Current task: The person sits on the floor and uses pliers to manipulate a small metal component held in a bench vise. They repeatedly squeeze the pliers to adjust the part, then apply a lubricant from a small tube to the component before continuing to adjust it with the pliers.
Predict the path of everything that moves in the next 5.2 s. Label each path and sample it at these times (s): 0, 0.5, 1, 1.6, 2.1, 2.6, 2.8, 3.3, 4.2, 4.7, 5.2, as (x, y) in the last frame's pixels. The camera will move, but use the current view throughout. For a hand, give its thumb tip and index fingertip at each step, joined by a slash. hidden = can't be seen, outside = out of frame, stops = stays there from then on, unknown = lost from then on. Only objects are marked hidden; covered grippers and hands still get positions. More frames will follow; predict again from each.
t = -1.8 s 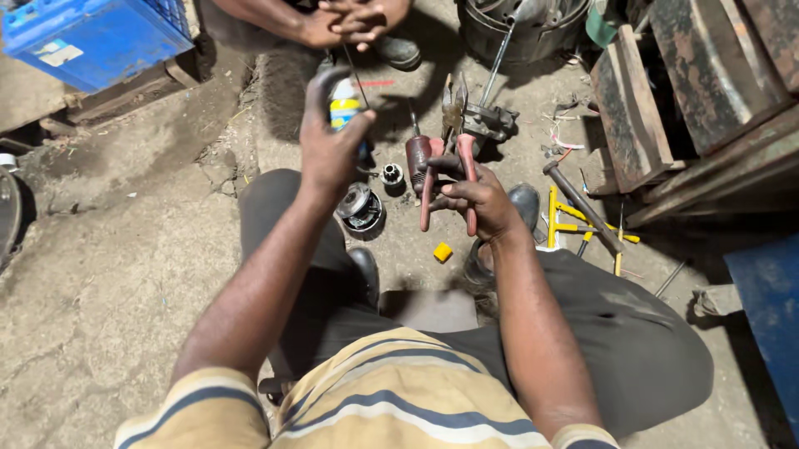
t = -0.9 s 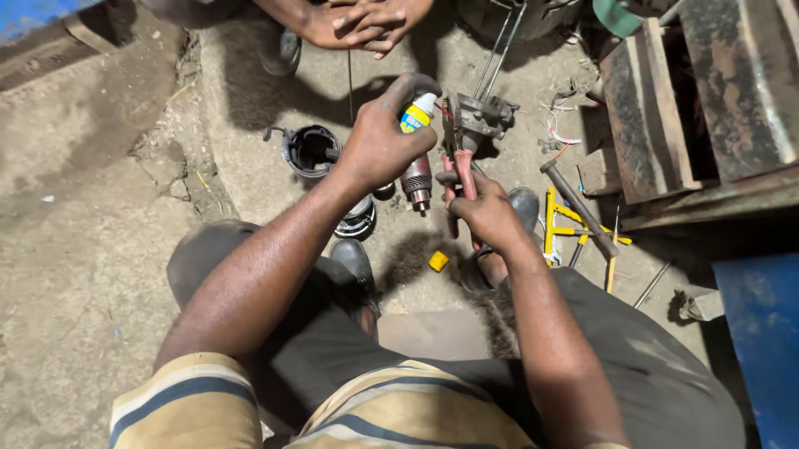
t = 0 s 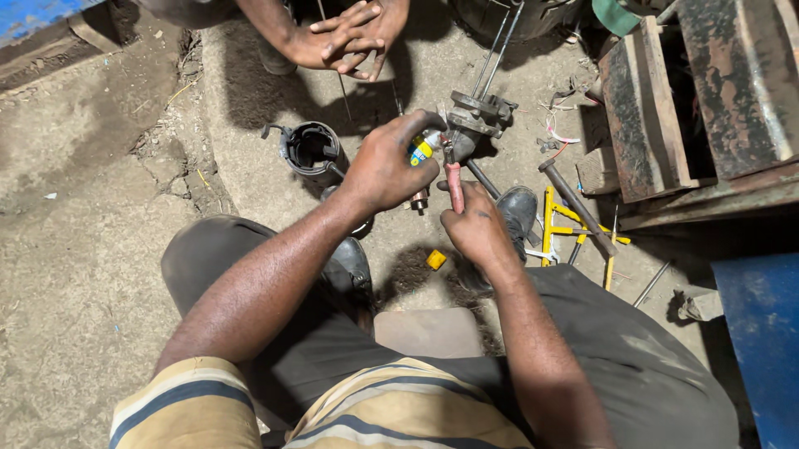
red-handled pliers: (452, 168) (451, 167) (452, 168) (452, 170) (454, 180) (462, 181) (472, 182) (471, 196) (475, 194) (450, 191) (456, 185)
small blue and yellow lubricant spray can: (423, 151) (422, 154) (422, 157) (420, 158) (415, 151) (416, 159) (419, 162) stops
left hand: (433, 161)/(438, 124) (434, 170)/(440, 132) (436, 171)/(440, 133) (436, 169)/(439, 132) (435, 160)/(440, 120) (439, 166)/(445, 130) (441, 168)/(446, 131) (450, 172)/(455, 135) (450, 174)/(454, 134) (439, 171)/(445, 128) (436, 173)/(444, 134)
right hand: (449, 213)/(444, 183) (448, 212)/(445, 182) (449, 213)/(445, 183) (446, 212)/(443, 188) (458, 229)/(436, 193) (465, 230)/(444, 198) (475, 230)/(462, 200) (483, 233)/(481, 213) (486, 231)/(483, 210) (455, 238)/(432, 220) (458, 231)/(435, 213)

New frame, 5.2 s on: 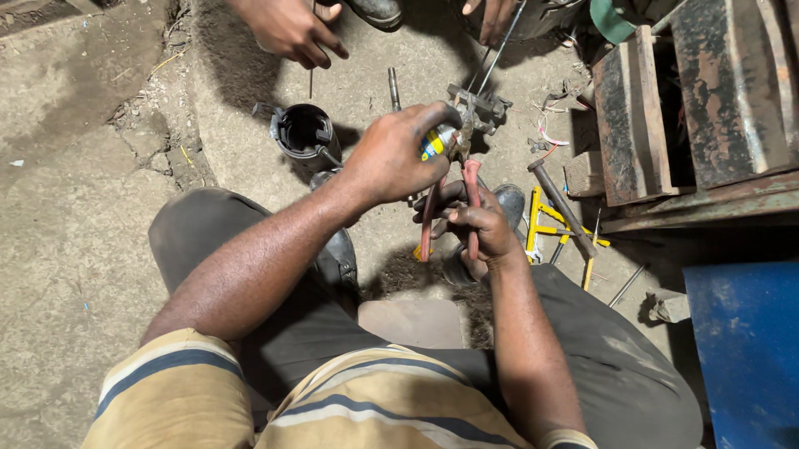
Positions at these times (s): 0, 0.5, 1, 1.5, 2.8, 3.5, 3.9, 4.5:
red-handled pliers: (457, 172) (458, 165) (463, 163) (483, 153) (514, 163) (487, 149) (498, 128) (489, 131)
small blue and yellow lubricant spray can: (434, 145) (443, 136) (457, 145) (449, 158) (398, 203) (420, 265) stops
left hand: (441, 157)/(451, 119) (439, 154)/(447, 114) (428, 164)/(442, 124) (426, 160)/(443, 117) (402, 190)/(390, 183) (456, 155)/(472, 172) (478, 128)/(478, 148) (478, 135)/(469, 149)
right hand: (457, 218)/(434, 199) (460, 207)/(450, 177) (486, 195)/(472, 159) (499, 181)/(490, 148) (526, 192)/(525, 158) (481, 186)/(481, 162) (514, 147)/(500, 154) (511, 144)/(502, 134)

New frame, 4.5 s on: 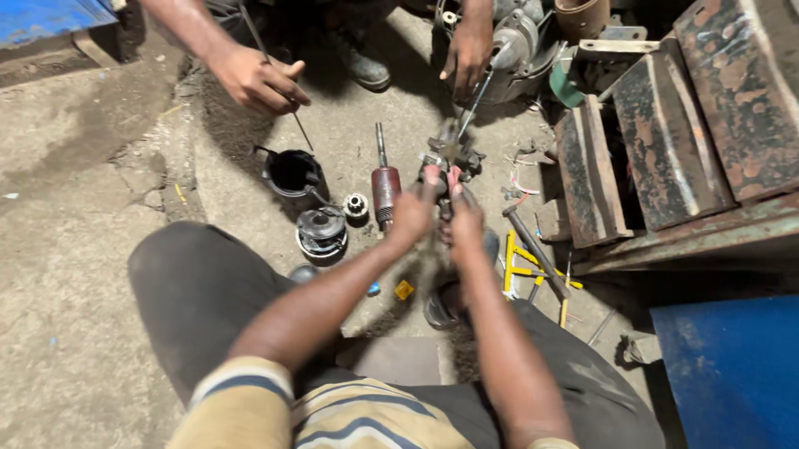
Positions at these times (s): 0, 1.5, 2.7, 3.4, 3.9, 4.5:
red-handled pliers: (443, 172) (443, 173) (447, 121) (464, 141) (461, 154) (464, 152)
left hand: (433, 174)/(427, 188) (430, 174)/(424, 194) (431, 146)/(421, 167) (449, 150)/(444, 166) (453, 160)/(446, 179) (446, 161)/(448, 179)
right hand: (463, 183)/(456, 175) (445, 181)/(442, 188) (460, 188)/(465, 143) (467, 188)/(484, 170) (468, 199)/(476, 159) (465, 198)/(473, 173)

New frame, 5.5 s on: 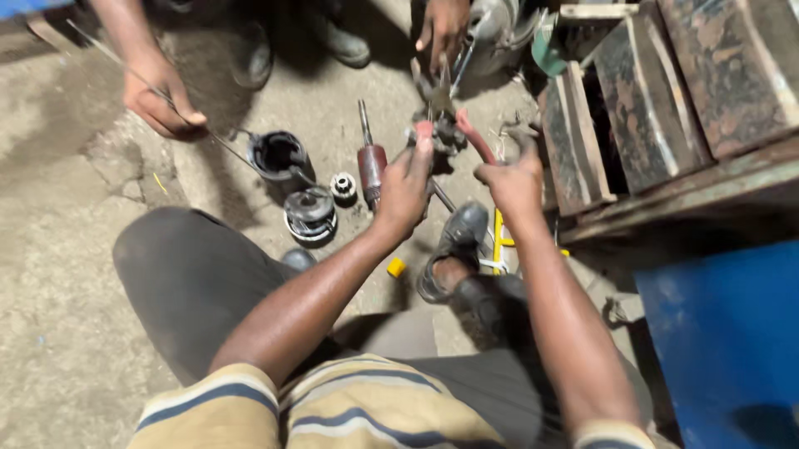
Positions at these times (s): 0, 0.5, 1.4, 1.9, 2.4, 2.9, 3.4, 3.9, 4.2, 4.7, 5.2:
red-handled pliers: (443, 125) (450, 146) (432, 145) (425, 150) (430, 132) (434, 146) (434, 141) (440, 144) (444, 158) (433, 167) (421, 155)
left hand: (430, 149)/(434, 176) (428, 153)/(436, 181) (419, 155)/(431, 171) (412, 149)/(423, 173) (411, 163)/(423, 168) (407, 161)/(415, 192) (422, 158)/(433, 182) (423, 162)/(427, 171) (425, 159)/(418, 177) (413, 163)/(412, 192) (403, 172)/(401, 195)
right hand: (469, 190)/(486, 168) (460, 195)/(483, 143) (453, 198)/(450, 148) (442, 212)/(463, 161) (452, 195)/(443, 144) (458, 187)/(476, 151) (447, 196)/(451, 159) (467, 170)/(453, 168) (482, 169)/(454, 163) (466, 180)/(447, 170) (451, 184)/(434, 184)

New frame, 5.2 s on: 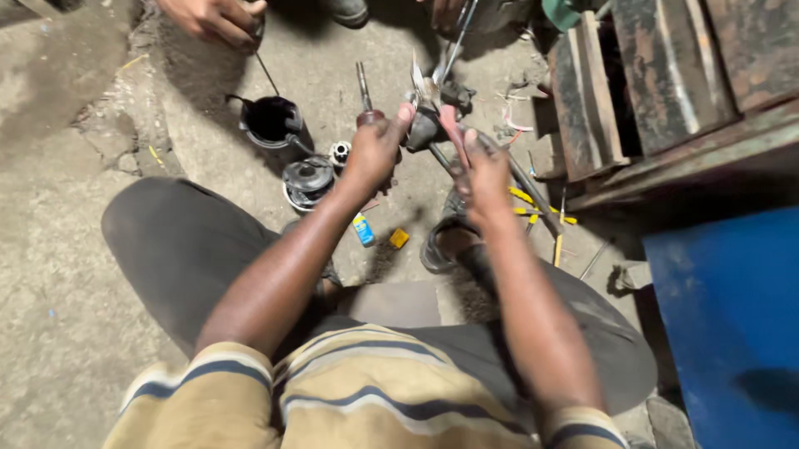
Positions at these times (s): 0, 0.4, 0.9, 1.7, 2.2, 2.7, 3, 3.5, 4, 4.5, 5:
red-handled pliers: (428, 115) (418, 133) (435, 117) (438, 118) (439, 125) (428, 127) (432, 105) (430, 122) (443, 140) (450, 139) (472, 127)
left hand: (409, 134)/(407, 160) (415, 124)/(409, 142) (419, 137)/(407, 156) (441, 107)/(425, 116) (428, 136)/(412, 146) (437, 128)/(422, 141) (421, 132)/(403, 150) (424, 137)/(429, 151) (422, 136)/(428, 145) (432, 123)/(422, 157) (445, 124)/(440, 143)
right hand: (461, 147)/(443, 147) (448, 140)/(434, 147) (469, 146)/(458, 148) (462, 139)/(456, 131) (477, 145)/(467, 134) (455, 155)/(457, 146) (462, 162)/(468, 139) (449, 144)/(440, 135) (478, 144)/(463, 137) (491, 138)/(476, 156) (505, 136)/(492, 131)

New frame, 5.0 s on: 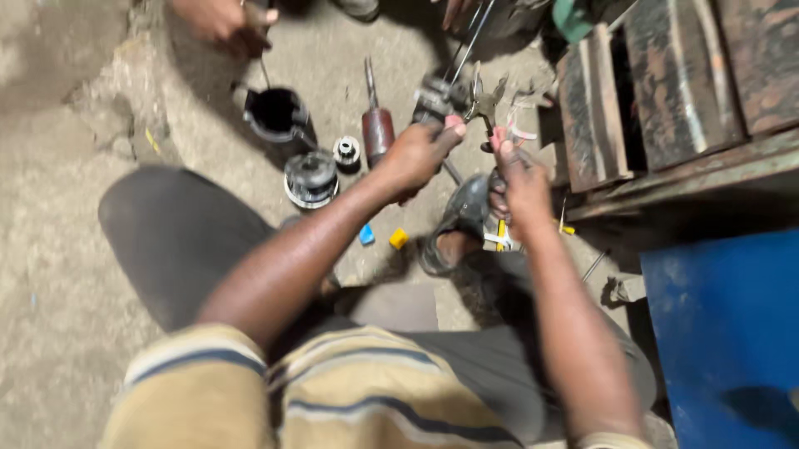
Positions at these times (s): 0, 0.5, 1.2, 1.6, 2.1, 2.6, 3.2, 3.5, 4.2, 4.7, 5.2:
red-handled pliers: (478, 127) (471, 130) (463, 144) (459, 136) (459, 139) (457, 141) (340, 73) (342, 74) (367, 115) stops
left hand: (453, 123)/(445, 141) (458, 114)/(456, 124) (440, 138)/(436, 162) (441, 131)/(434, 148) (451, 133)/(438, 143) (453, 143)/(445, 165) (349, 78)/(344, 83) (344, 79)/(334, 78) unknown
right hand: (512, 137)/(497, 132) (492, 144)/(479, 135) (482, 166)/(480, 146) (479, 160)/(476, 142) (471, 159)/(468, 142) (465, 156)/(448, 156) (523, 212)/(527, 193) (516, 215)/(521, 191) (529, 220)/(537, 194) (636, 266)/(637, 256) (594, 290)/(595, 276)

